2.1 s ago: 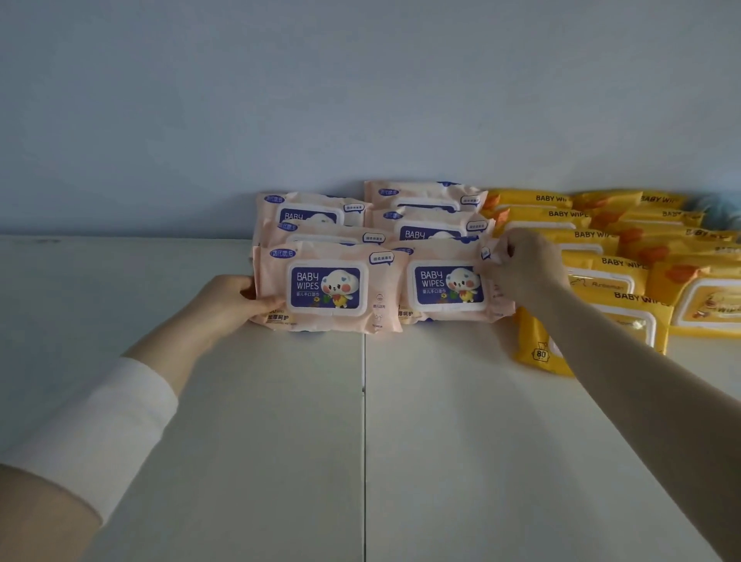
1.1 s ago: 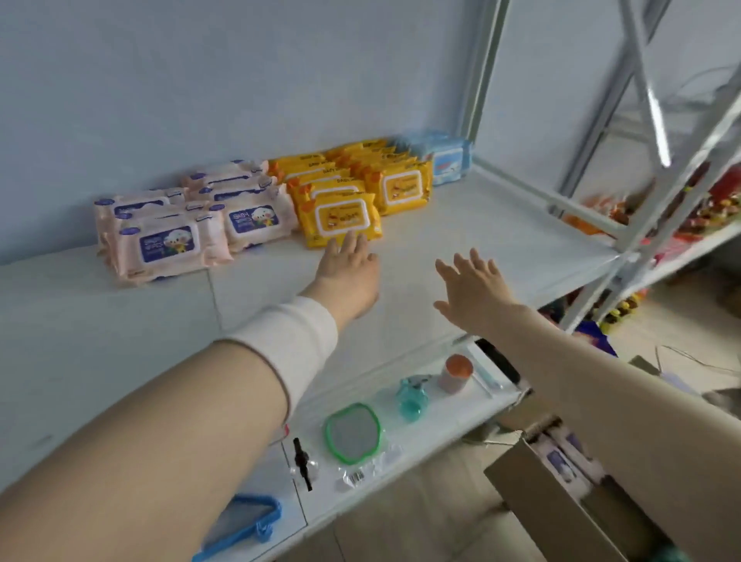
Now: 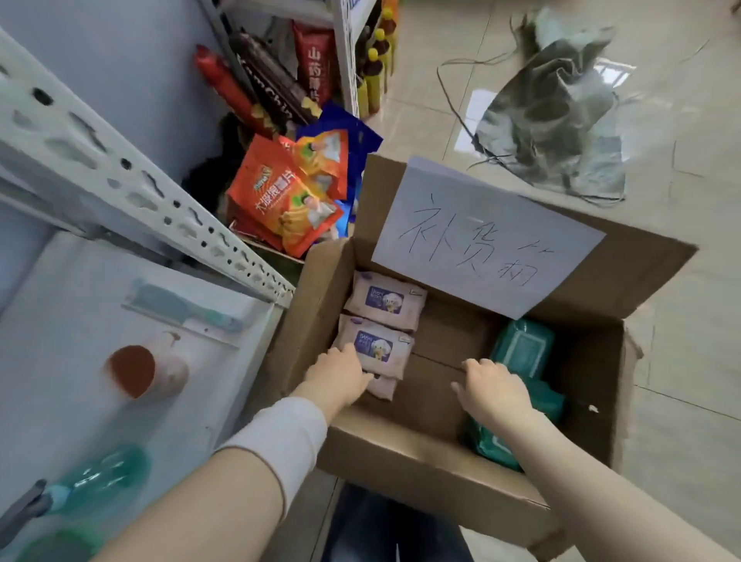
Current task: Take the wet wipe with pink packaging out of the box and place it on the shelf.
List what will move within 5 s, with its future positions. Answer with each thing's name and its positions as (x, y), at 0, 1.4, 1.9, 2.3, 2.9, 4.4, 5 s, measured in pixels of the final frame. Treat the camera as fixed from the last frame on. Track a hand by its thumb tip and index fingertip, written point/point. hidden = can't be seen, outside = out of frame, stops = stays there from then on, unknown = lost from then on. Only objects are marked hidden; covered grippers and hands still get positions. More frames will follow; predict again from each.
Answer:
pink baby wipes pack: (375, 345) (372, 380) outside hidden hidden hidden hidden
pink baby wipes pack: (386, 300) (421, 332) (448, 488) hidden hidden hidden hidden
left hand: (372, 370)/(349, 349) (356, 380)/(352, 388) outside unknown
right hand: (450, 376)/(464, 362) (439, 335)/(442, 335) (502, 492)/(482, 450) unknown

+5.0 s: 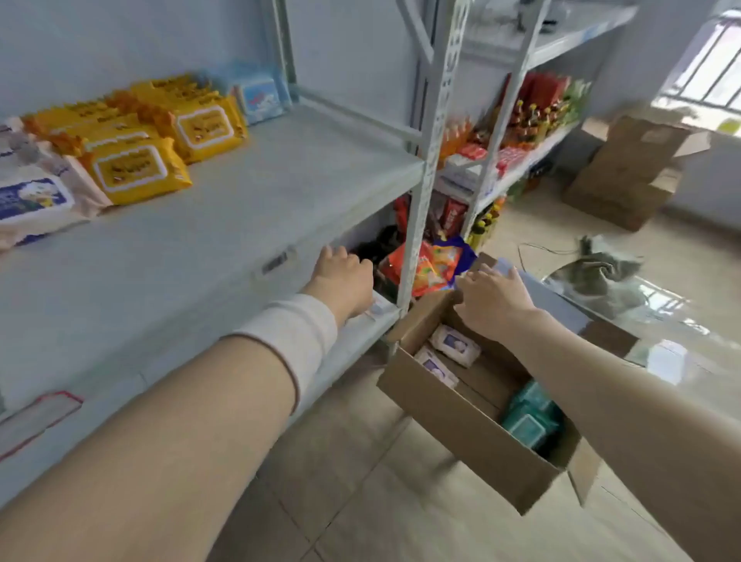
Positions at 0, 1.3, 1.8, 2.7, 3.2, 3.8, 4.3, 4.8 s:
pink baby wipes pack: (435, 369) (427, 385) (436, 394) (451, 366) (416, 357) (407, 351) (395, 337) (406, 343)
pink baby wipes pack: (455, 344) (455, 342) (454, 343) (487, 344) (480, 354) stops
left hand: (371, 287)/(362, 265) (427, 370)/(421, 347) (436, 383)/(420, 381) (446, 353)/(439, 351) (413, 353)/(405, 350) (404, 346)/(394, 342) (391, 335)/(384, 332) (403, 339)/(393, 335)
right hand: (455, 298)/(454, 277) (466, 346)/(469, 359) (467, 344)/(468, 356) (498, 349)/(495, 353) (493, 355)/(491, 359) (487, 352)/(489, 359) stops

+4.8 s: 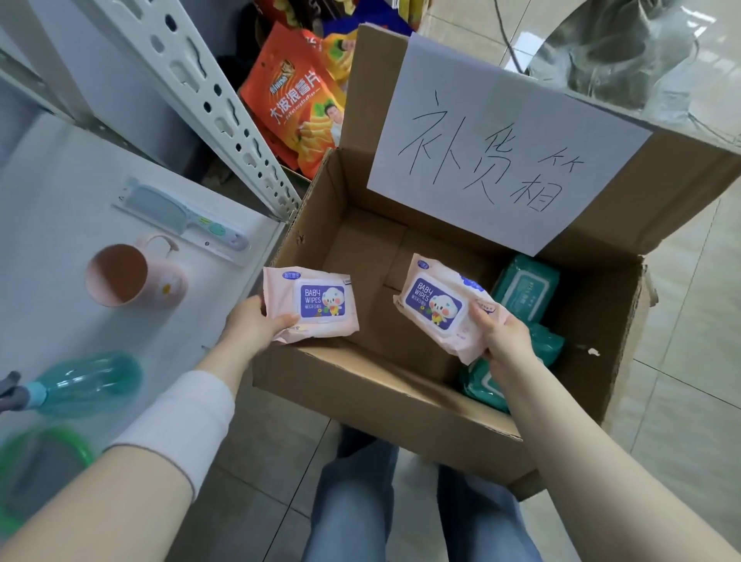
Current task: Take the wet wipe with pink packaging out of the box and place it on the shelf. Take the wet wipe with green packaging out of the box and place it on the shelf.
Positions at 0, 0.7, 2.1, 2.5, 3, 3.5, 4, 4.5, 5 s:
pink baby wipes pack: (311, 304) (216, 479) outside outside hidden hidden hidden hidden hidden
pink baby wipes pack: (447, 307) (498, 528) hidden hidden hidden hidden hidden hidden hidden
left hand: (296, 314)/(279, 300) outside unknown
right hand: (469, 300)/(470, 301) (574, 489)/(547, 410) unknown

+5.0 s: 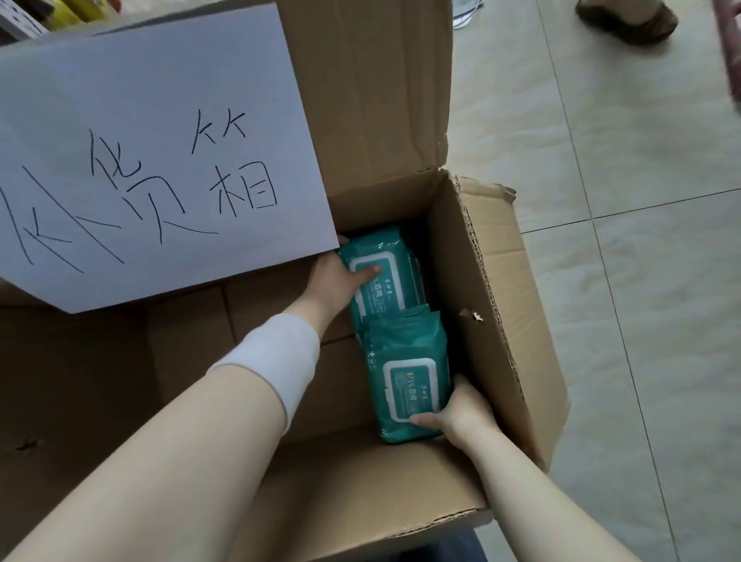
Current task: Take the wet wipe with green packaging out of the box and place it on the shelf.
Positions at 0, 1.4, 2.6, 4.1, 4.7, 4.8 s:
green alcohol wipes pack: (381, 278) outside hidden hidden hidden hidden
green alcohol wipes pack: (409, 377) (311, 500) hidden hidden hidden hidden
left hand: (375, 268)/(351, 248) outside unknown
right hand: (407, 423)/(436, 388) outside/(357, 443) unknown

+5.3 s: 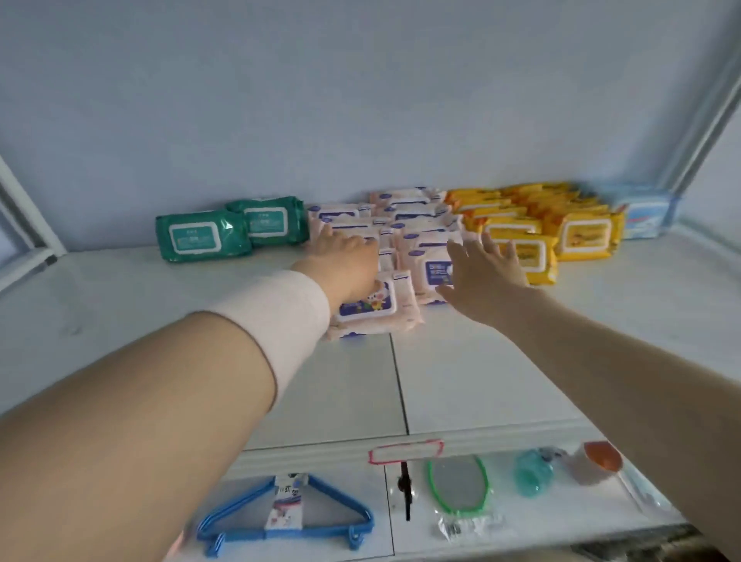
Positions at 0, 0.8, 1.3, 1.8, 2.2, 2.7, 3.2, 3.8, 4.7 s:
green alcohol wipes pack: outside outside outside outside outside outside outside outside (138, 472)
green alcohol wipes pack: hidden outside outside outside outside outside outside outside (312, 335)
left hand: (380, 277)/(370, 240) outside outside outside outside outside outside outside (33, 501)/(89, 475)
right hand: (433, 280)/(448, 239) outside outside outside outside outside outside outside (344, 316)/(356, 298)

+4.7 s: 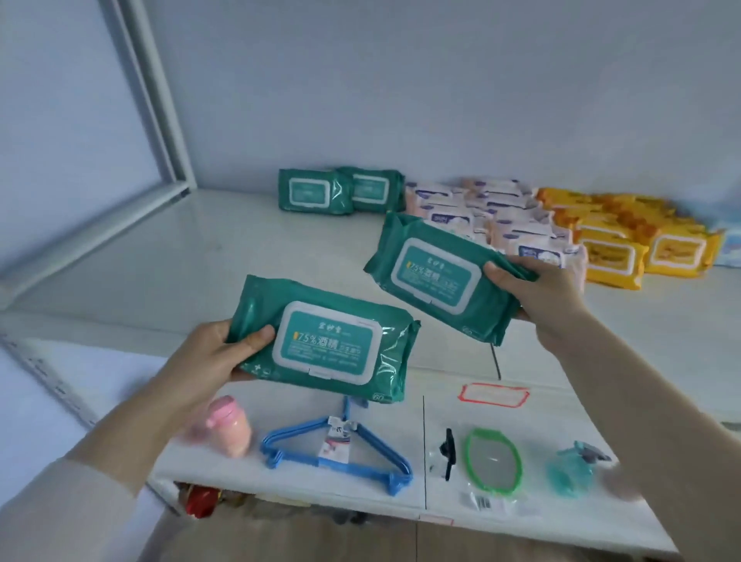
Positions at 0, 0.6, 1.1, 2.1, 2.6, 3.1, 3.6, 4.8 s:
green alcohol wipes pack: (314, 191) (314, 191) (314, 191) (314, 191) (314, 191) (320, 188) (309, 176) (294, 167)
green alcohol wipes pack: (325, 341) (315, 217) (311, 206) (308, 204) (308, 203) (309, 207) (303, 197) (314, 203)
green alcohol wipes pack: (445, 278) (379, 206) (378, 206) (374, 204) (373, 201) (377, 195) (377, 195) (375, 208)
left hand: (291, 329)/(286, 336) (288, 208)/(293, 213) (291, 196)/(294, 198) (303, 198)/(300, 161) (305, 191)/(314, 177) (296, 175)/(302, 171) (288, 167)/(291, 163) (361, 178)/(365, 172)
right hand: (484, 264)/(490, 254) (387, 188)/(393, 180) (391, 190)/(393, 176) (379, 189)/(385, 176) (368, 190)/(377, 173) (328, 206)/(343, 190) (315, 191)/(335, 183) (389, 210)/(403, 192)

